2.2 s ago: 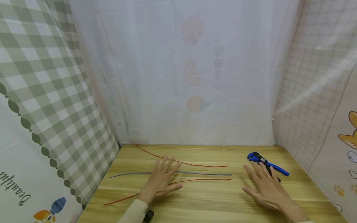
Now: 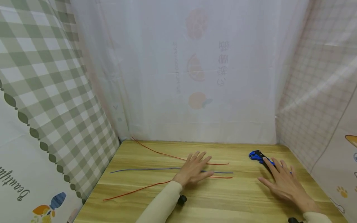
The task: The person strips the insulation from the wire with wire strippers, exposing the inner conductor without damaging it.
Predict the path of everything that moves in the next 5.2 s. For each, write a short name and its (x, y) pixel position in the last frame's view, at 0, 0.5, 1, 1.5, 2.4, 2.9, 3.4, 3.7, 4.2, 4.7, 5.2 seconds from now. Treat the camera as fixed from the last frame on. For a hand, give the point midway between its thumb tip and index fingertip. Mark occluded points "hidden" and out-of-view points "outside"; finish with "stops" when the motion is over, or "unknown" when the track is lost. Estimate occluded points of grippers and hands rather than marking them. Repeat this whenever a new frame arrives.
blue and black wire stripper: (261, 158) (261, 158) (261, 158) (261, 158) (261, 158) (265, 162) (265, 161) (266, 163) (267, 163) (265, 160) (257, 158)
left hand: (216, 166) (216, 164) (218, 163) (221, 164) (222, 168) (221, 170) (220, 166) (220, 164) (219, 160) stops
right hand: (266, 168) (270, 166) (274, 165) (278, 165) (280, 169) (278, 168) (275, 170) (276, 172) (275, 172) (269, 169) (256, 165)

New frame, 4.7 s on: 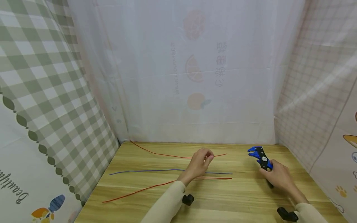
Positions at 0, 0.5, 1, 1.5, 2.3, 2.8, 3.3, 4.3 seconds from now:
blue and black wire stripper: (264, 160) (255, 158) (247, 158) (237, 160) (236, 163) (238, 166) (237, 168) (236, 169)
left hand: (218, 158) (216, 159) (213, 158) (209, 159) (207, 158) (207, 157) (208, 158) (213, 159)
right hand: (269, 170) (255, 165) (243, 166) (235, 168) (235, 168) (235, 171) (236, 176) (234, 177)

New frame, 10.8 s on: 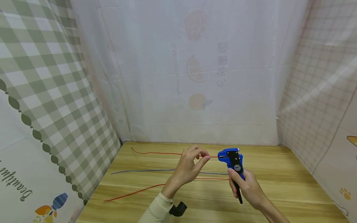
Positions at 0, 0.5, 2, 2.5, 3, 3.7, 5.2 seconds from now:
blue and black wire stripper: (237, 168) (236, 168) (245, 167) (249, 167) (252, 168) stops
right hand: (234, 178) (235, 178) (243, 177) (246, 177) (248, 178) stops

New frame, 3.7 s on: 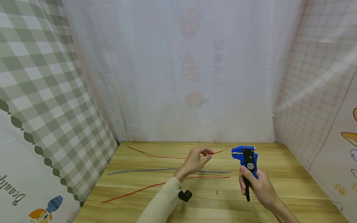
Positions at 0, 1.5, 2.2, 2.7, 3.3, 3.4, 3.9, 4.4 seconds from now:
left hand: (217, 156) (216, 161) (215, 160) (215, 161) (216, 161) (216, 162) (216, 165) (214, 169)

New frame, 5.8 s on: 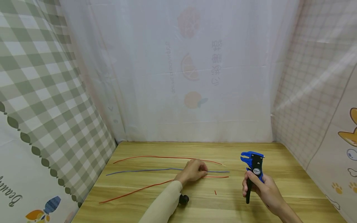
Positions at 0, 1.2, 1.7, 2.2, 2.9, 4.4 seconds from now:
blue and black wire stripper: (256, 171) (256, 172) (256, 172) (254, 172) (253, 172) (250, 175)
blue wire: (168, 169) (168, 169) (169, 167) (171, 166) (173, 164) (175, 163)
left hand: (211, 174) (211, 174) (211, 168) (213, 164) stops

